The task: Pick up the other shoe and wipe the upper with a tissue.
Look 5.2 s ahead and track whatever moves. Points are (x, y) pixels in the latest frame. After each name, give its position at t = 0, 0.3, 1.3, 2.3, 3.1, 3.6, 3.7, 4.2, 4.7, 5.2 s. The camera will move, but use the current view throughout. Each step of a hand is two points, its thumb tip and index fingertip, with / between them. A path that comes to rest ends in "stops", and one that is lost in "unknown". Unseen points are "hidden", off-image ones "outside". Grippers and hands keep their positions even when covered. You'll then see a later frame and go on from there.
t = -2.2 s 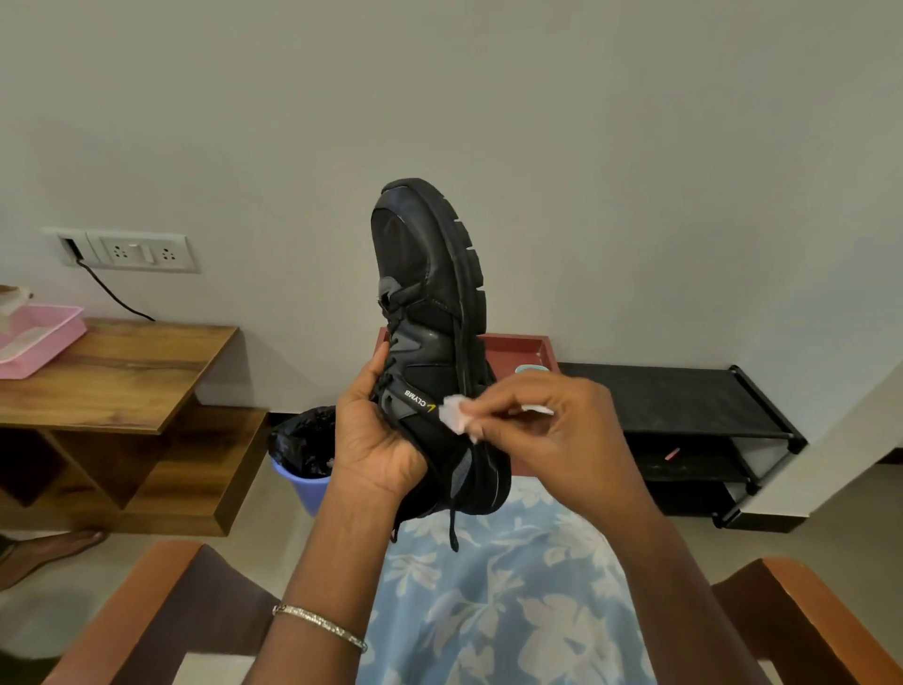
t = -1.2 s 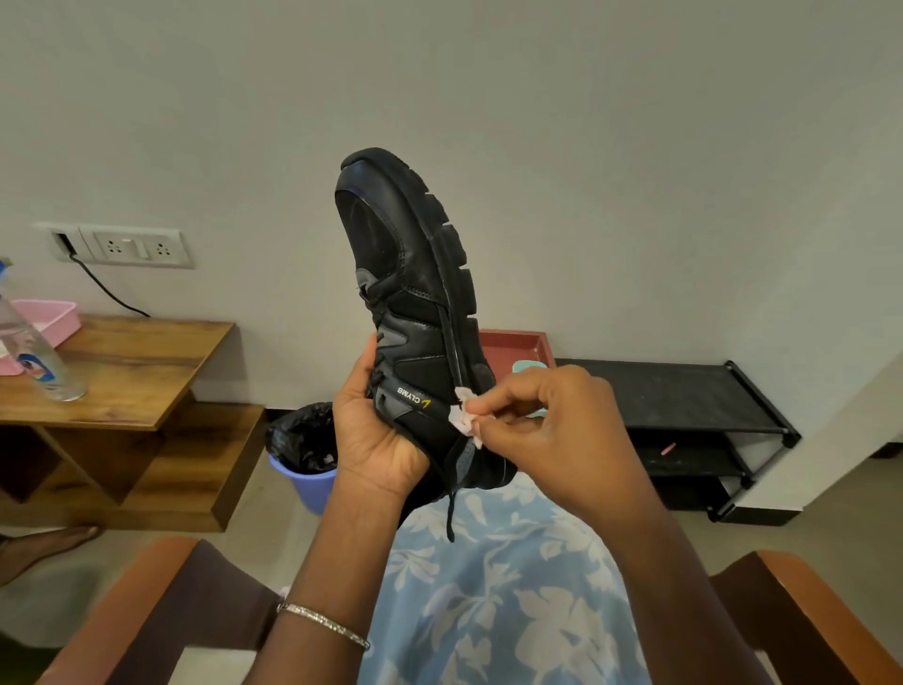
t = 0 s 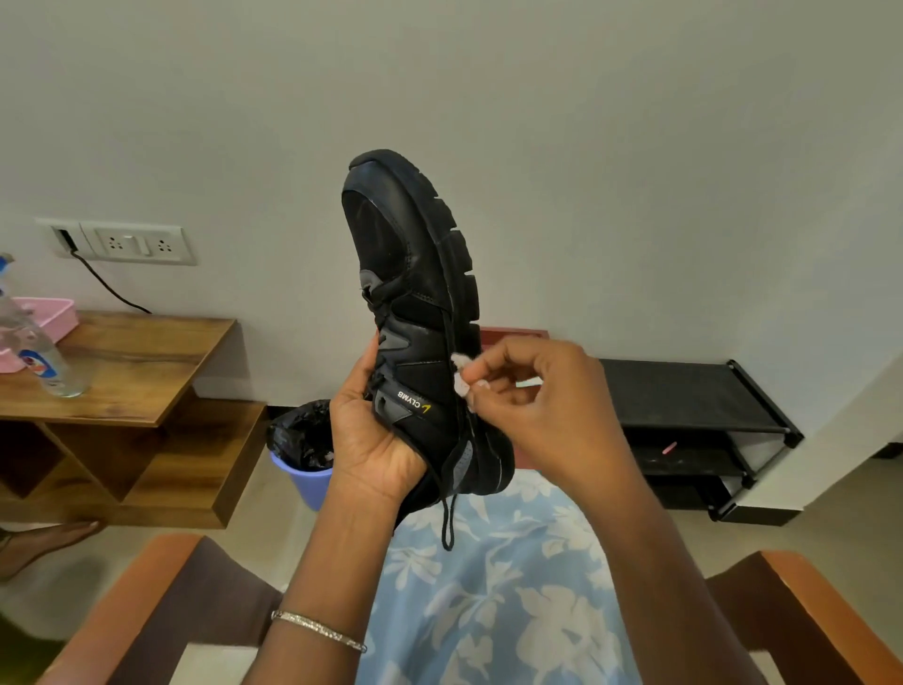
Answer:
black sneaker: (418, 322) (418, 323) (399, 315) (409, 320) (425, 327) (431, 332) (445, 335) (450, 335) (450, 336) (465, 345)
crumpled white tissue: (461, 376) (473, 433) (457, 435) (453, 427) (446, 419) (466, 432) (483, 387) (484, 426) (481, 395) (509, 330)
left hand: (389, 337)/(436, 317) (392, 334)/(434, 317) (370, 336)/(417, 322) (378, 336)/(423, 321) (398, 336)/(446, 323) (402, 336)/(447, 325) (413, 338)/(460, 329) (415, 341)/(461, 332) (414, 342)/(459, 336) (432, 346)/(473, 338)
right hand: (475, 397)/(466, 388) (476, 424)/(468, 422) (469, 434)/(461, 433) (463, 423)/(461, 414) (455, 418)/(448, 405) (477, 425)/(473, 408) (489, 385)/(485, 370) (489, 410)/(487, 405) (483, 388)/(489, 389) (518, 313)/(523, 315)

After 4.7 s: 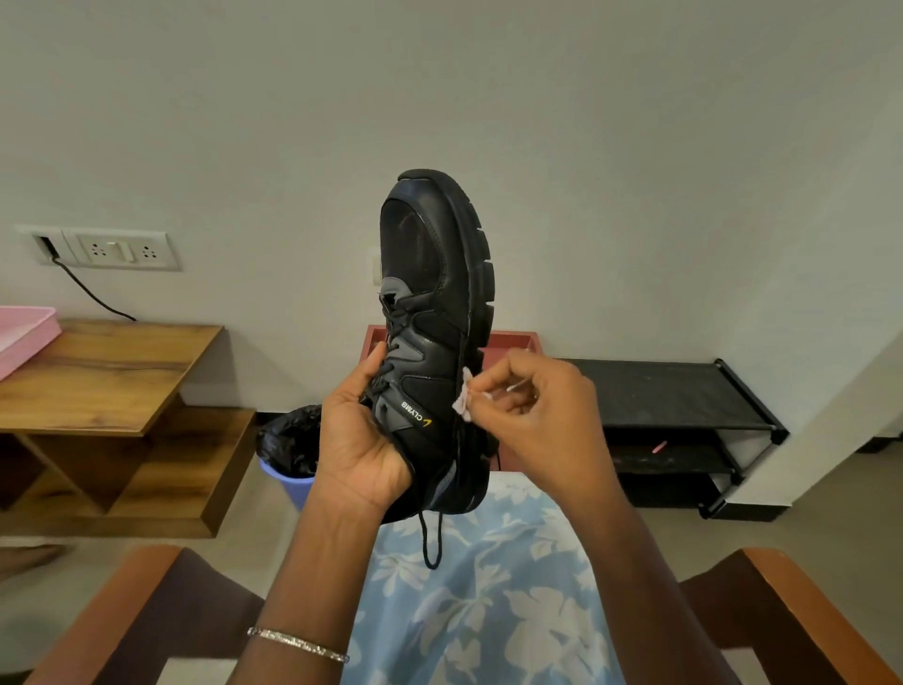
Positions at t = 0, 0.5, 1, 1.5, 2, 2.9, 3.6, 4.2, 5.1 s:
black sneaker: (433, 339) (448, 347) (437, 335) (445, 351) (449, 354) (430, 353) (441, 354) (452, 366) (447, 373)
crumpled white tissue: (464, 397) (491, 331) (476, 345) (484, 316) (492, 322) (466, 400) (493, 319) (507, 298) (497, 358)
left hand: (397, 345)/(442, 339) (415, 349)/(456, 340) (402, 342)/(440, 334) (413, 351)/(454, 341) (418, 353)/(460, 345) (400, 354)/(441, 350) (408, 352)/(446, 346) (421, 362)/(453, 351) (417, 368)/(444, 357)
right hand: (466, 390)/(472, 391) (499, 315)/(504, 317) (481, 327)/(487, 325) (488, 331)/(492, 314) (500, 320)/(511, 301) (475, 398)/(480, 387) (509, 330)/(513, 306) (523, 316)/(526, 291) (507, 368)/(511, 344)

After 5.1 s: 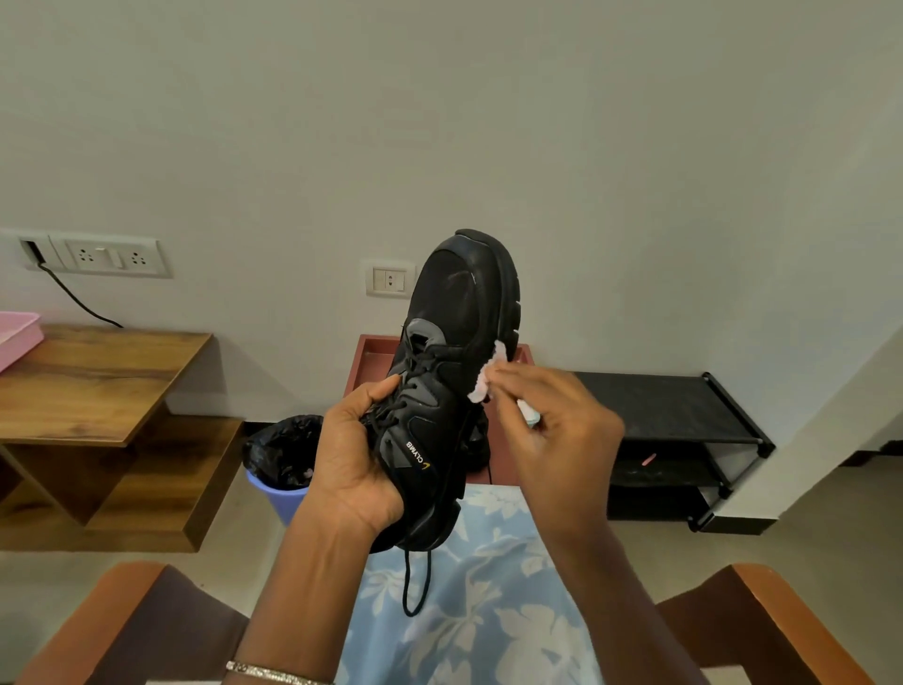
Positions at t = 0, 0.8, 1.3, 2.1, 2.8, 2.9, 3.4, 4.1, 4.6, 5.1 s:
black sneaker: (440, 387) (446, 382) (442, 381) (421, 383) (427, 389) (420, 384) (423, 391) (414, 394) (402, 388) (395, 383)
crumpled white tissue: (490, 373) (514, 303) (489, 332) (468, 351) (515, 329) (482, 368) (499, 346) (498, 352) (490, 350) (478, 348)
left hand: (410, 381)/(437, 371) (415, 386)/(439, 376) (418, 383)/(444, 373) (410, 378)/(416, 381) (413, 380)/(421, 387) (411, 381)/(416, 387) (414, 386)/(420, 393) (415, 386)/(426, 395) (420, 386)/(422, 392) (427, 383)/(417, 402)
right hand: (500, 382)/(504, 359) (527, 316)/(527, 298) (508, 343)/(509, 324) (480, 370)/(480, 352) (527, 352)/(529, 334) (499, 387)/(502, 366) (513, 372)/(515, 352) (512, 376)/(513, 355) (513, 362)/(511, 343) (494, 364)/(487, 346)

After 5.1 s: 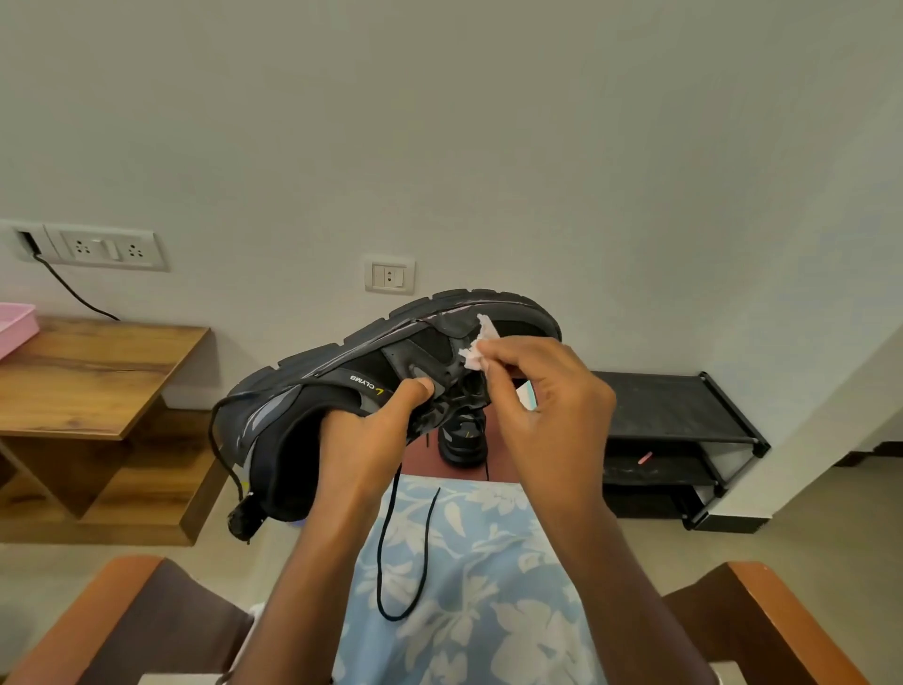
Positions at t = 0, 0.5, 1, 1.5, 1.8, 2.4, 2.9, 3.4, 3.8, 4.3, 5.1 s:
black sneaker: (395, 379) (393, 380) (389, 385) (388, 384) (384, 383) (394, 390) (388, 389) (382, 390) (382, 389) (384, 392) (396, 403)
crumpled white tissue: (478, 345) (489, 364) (478, 381) (483, 358) (529, 360) (492, 364) (560, 350) (551, 358) (531, 351) (524, 347) (499, 379)
left hand: (427, 379)/(416, 398) (429, 380)/(424, 395) (427, 386)/(421, 400) (438, 385)/(431, 392) (430, 384)/(422, 388) (443, 394)/(435, 397) (429, 390)/(415, 392) (425, 388)/(414, 392) (429, 386)/(421, 399) (430, 390)/(423, 393) (414, 393)/(416, 396)
right hand: (494, 361)/(488, 343) (499, 377)/(493, 359) (493, 401)/(490, 384) (501, 349)/(498, 336) (539, 361)/(538, 350) (504, 365)/(498, 355) (569, 352)/(569, 332) (559, 363)/(586, 338) (532, 375)/(538, 347) (525, 369)/(520, 348) (515, 391)/(508, 372)

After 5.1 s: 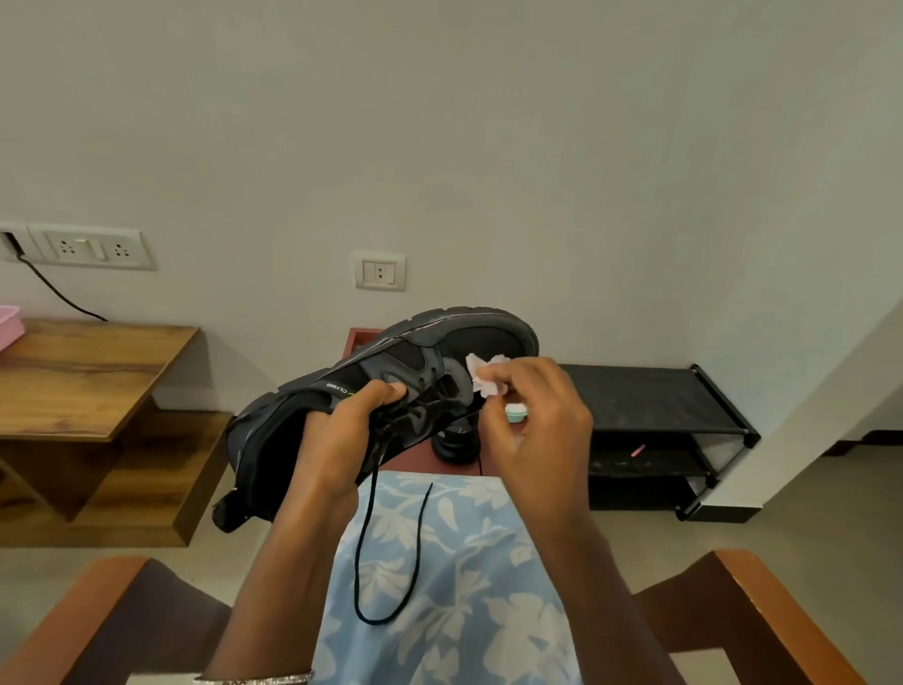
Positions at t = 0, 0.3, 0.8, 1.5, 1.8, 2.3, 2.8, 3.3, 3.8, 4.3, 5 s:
black sneaker: (384, 398) (396, 401) (401, 401) (423, 403) (428, 401) (428, 399) (426, 391) (406, 393) (388, 375) (383, 381) (393, 392)
crumpled white tissue: (487, 373) (511, 345) (509, 319) (509, 324) (496, 350) (501, 372) (515, 351) (532, 304) (550, 313) (489, 314) (508, 330)
left hand: (401, 388)/(403, 391) (408, 388)/(415, 395) (399, 389)/(403, 394) (403, 399)/(420, 396) (404, 400)/(422, 400) (402, 397)/(420, 396) (403, 394)/(418, 390) (408, 391)/(416, 395) (405, 379)/(403, 382) (439, 387)/(425, 396) (449, 397)/(431, 390)
right hand: (502, 384)/(496, 366) (523, 365)/(516, 347) (522, 344)/(519, 326) (517, 347)/(518, 331) (510, 359)/(509, 345) (506, 388)/(505, 372) (522, 364)/(522, 351) (553, 314)/(542, 298) (565, 318)/(554, 303) (509, 336)/(481, 309) (538, 347)/(520, 322)

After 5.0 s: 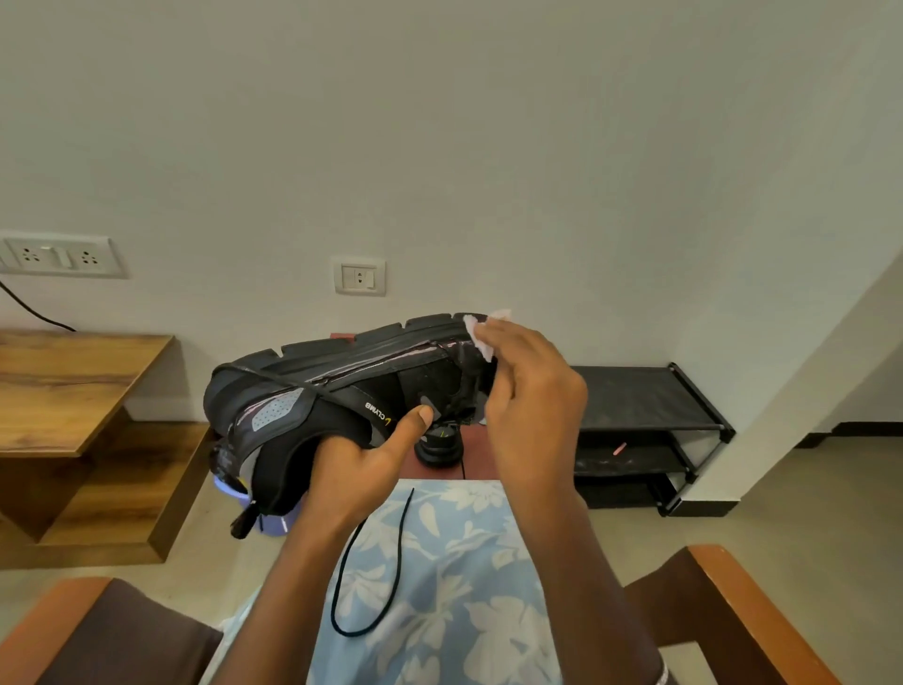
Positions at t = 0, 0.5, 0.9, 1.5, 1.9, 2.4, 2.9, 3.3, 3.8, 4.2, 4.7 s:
crumpled white tissue: (481, 333) (501, 326) (547, 361) (542, 352) (507, 345) (492, 344) (495, 350) (523, 354) (502, 356) (457, 358) (453, 363)
left hand: (423, 402)/(406, 395) (434, 405)/(407, 394) (417, 398)/(394, 384) (424, 410)/(400, 398) (429, 413)/(406, 413) (433, 415)/(413, 409) (432, 410)/(414, 403) (422, 406)/(404, 396) (426, 413)/(409, 419) (434, 414)/(421, 431) (435, 402)/(423, 397)
right hand: (511, 349)/(494, 325) (508, 339)/(492, 317) (559, 355)/(547, 335) (554, 355)/(548, 332) (523, 352)/(505, 329) (503, 361)/(490, 336) (509, 362)/(491, 341) (538, 364)/(525, 342) (525, 369)/(505, 348) (486, 370)/(461, 348) (468, 380)/(447, 356)

